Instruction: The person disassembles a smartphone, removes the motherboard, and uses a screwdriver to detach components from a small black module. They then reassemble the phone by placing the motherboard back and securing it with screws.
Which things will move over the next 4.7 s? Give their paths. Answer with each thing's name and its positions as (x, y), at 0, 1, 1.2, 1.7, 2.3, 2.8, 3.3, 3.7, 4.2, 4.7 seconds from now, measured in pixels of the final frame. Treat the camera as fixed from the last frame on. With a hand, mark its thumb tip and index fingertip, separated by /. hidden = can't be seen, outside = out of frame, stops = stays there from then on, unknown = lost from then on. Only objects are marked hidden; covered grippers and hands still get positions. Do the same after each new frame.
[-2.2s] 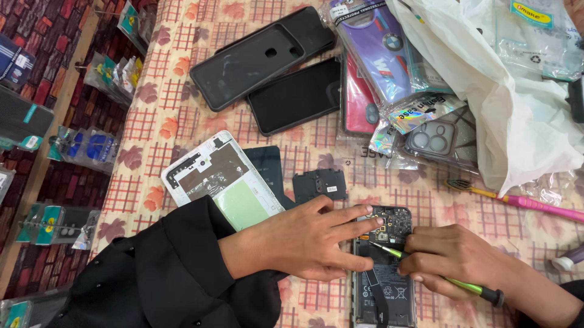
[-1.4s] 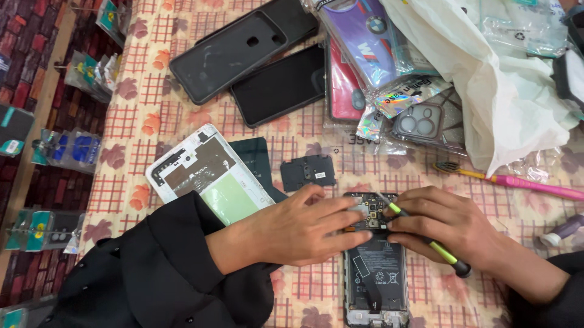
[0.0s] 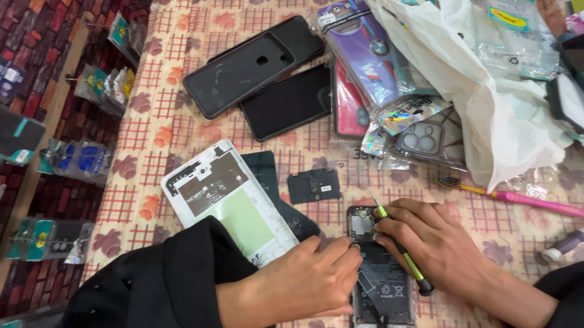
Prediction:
green and black screwdriver: (405, 252) (517, 239) (538, 236) (461, 241) (366, 172) (343, 197) (356, 195) (361, 199) stops
phone motherboard: (372, 224) (475, 224) (476, 217) stops
left hand: (346, 310)/(342, 263) (323, 225)/(317, 177) (320, 208)/(309, 167) (323, 200)/(322, 173) (318, 195)/(318, 179) (316, 196)/(312, 183) (318, 196)/(315, 180) stops
right hand: (385, 245)/(383, 224) (483, 227)/(490, 204) (495, 220)/(496, 200) (421, 219)/(428, 204) (353, 187)/(406, 145) (334, 198)/(365, 195) (343, 200)/(368, 186) (347, 209)/(355, 191) (341, 202)/(355, 190) (337, 198)/(360, 190)

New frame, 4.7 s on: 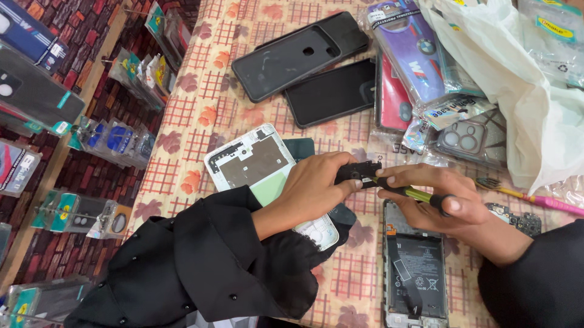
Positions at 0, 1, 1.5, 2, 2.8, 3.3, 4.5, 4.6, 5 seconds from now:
green and black screwdriver: (411, 192) (390, 195) (390, 193) (390, 193) (393, 194) (394, 196) (535, 181) (539, 192) (513, 218)
small black module with white label: (359, 175) (353, 177) (353, 179) (352, 179) (352, 178) (353, 178) (342, 150) (344, 154) (335, 155)
left hand: (358, 186)/(351, 171) (356, 189)/(351, 173) (357, 188)/(350, 177) (355, 189)/(347, 178) (357, 189)/(350, 176) (358, 189)/(351, 177) (341, 160)/(343, 132) (351, 171)/(357, 149) (382, 242)/(387, 219)
right hand: (382, 189)/(416, 179) (402, 203)/(415, 204) (388, 200)/(409, 195) (394, 190)/(403, 194) (399, 197)/(415, 199) (404, 196)/(418, 202) (560, 184)/(565, 143) (540, 200)/(523, 163) (503, 249)/(500, 209)

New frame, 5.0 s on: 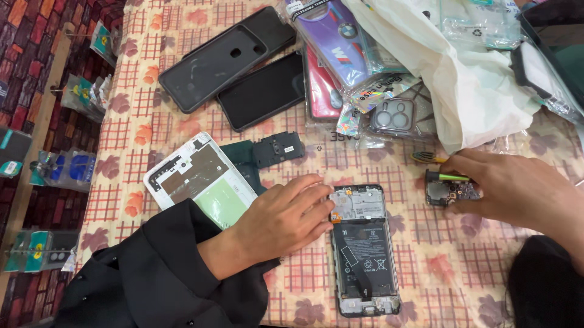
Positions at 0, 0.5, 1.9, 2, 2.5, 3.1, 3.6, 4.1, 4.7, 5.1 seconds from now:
green and black screwdriver: (461, 179) (455, 169) (444, 215) stops
phone motherboard: (454, 190) (441, 182) (423, 172) stops
pink and yellow toothbrush: (440, 159) (440, 159) (420, 175) (414, 172) (399, 185) (403, 194) (430, 187) (439, 199) (439, 199) (441, 209)
left hand: (327, 228)/(328, 204) (331, 242)/(337, 225) (337, 274)/(334, 237) (338, 277)/(336, 240) (341, 302)/(340, 252) (338, 264)/(330, 256) (340, 260)/(323, 257) (337, 266)/(330, 253) (343, 286)/(334, 252) (334, 278)/(329, 257)
right hand: (453, 211)/(449, 172) (438, 202)/(440, 157) (463, 190)/(428, 169) (462, 187)/(426, 167) (437, 196)/(427, 189) (447, 203)/(422, 193) (461, 189)/(449, 182) (468, 201)/(462, 200) (459, 207)/(452, 204) (468, 216)/(460, 211)

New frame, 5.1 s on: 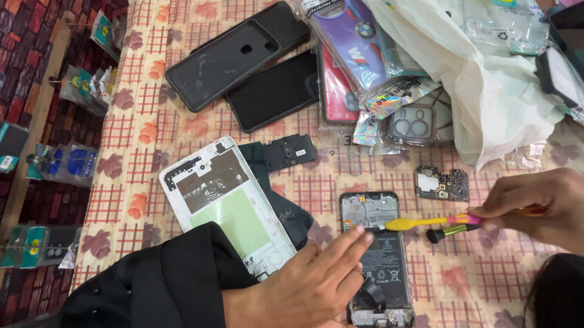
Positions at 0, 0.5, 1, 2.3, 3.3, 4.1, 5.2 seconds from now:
pink and yellow toothbrush: (460, 219) (451, 216) (429, 216) (413, 201) (448, 192) (462, 189) (494, 161)
left hand: (348, 288)/(343, 265) (350, 281)/(347, 264) (351, 285)/(346, 266) (363, 315)/(348, 266) (357, 275)/(345, 268) (354, 270)/(341, 266) (353, 267)/(339, 269)
right hand: (483, 224)/(475, 219) (473, 222)/(461, 219) (461, 225)/(448, 217) (450, 209)/(435, 199) (471, 207)/(458, 199) (487, 207)/(472, 202) (505, 177)/(500, 163)

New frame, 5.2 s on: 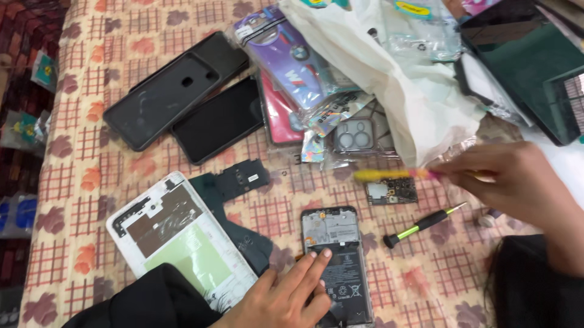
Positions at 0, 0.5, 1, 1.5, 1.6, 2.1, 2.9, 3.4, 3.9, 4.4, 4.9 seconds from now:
phone motherboard: (391, 190) (391, 190) (391, 190) (399, 189) (404, 190) (343, 216) (343, 223) (340, 227) (340, 224) (334, 225) (333, 225)
pink and yellow toothbrush: (422, 173) (435, 179) (429, 200) stops
right hand: (447, 180)/(441, 167) (407, 205)/(402, 182) (425, 196)/(425, 183) (423, 195)/(420, 171) (424, 188)/(422, 176) (361, 222)/(358, 206) (357, 221)/(354, 204) (359, 224)/(348, 211) (359, 220)/(349, 210) (353, 225)/(346, 213) (365, 230)/(345, 212)

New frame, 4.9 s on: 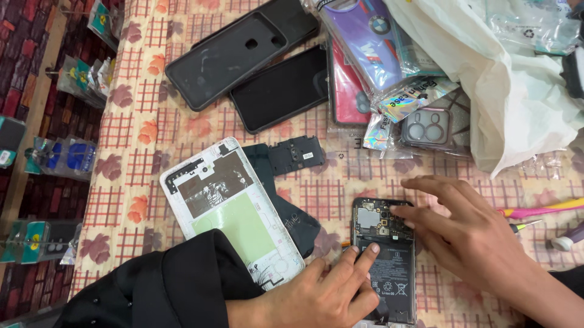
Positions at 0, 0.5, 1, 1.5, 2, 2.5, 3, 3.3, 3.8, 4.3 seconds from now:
left hand: (364, 282)/(351, 281) (362, 279)/(347, 281) (362, 281)/(349, 280) (361, 284)/(348, 279) (362, 282)/(348, 281) (366, 314)/(352, 279) (374, 327)/(360, 275) (371, 305)/(379, 299) (362, 299)/(369, 273) (370, 303)/(357, 242)
right hand: (416, 230)/(399, 208) (418, 252)/(408, 236) (429, 253)/(408, 240) (425, 253)/(401, 234) (411, 249)/(399, 230) (421, 229)/(413, 221) (424, 264)/(401, 236) (417, 251)/(385, 235) (403, 270)/(375, 250) (394, 247)/(383, 232)

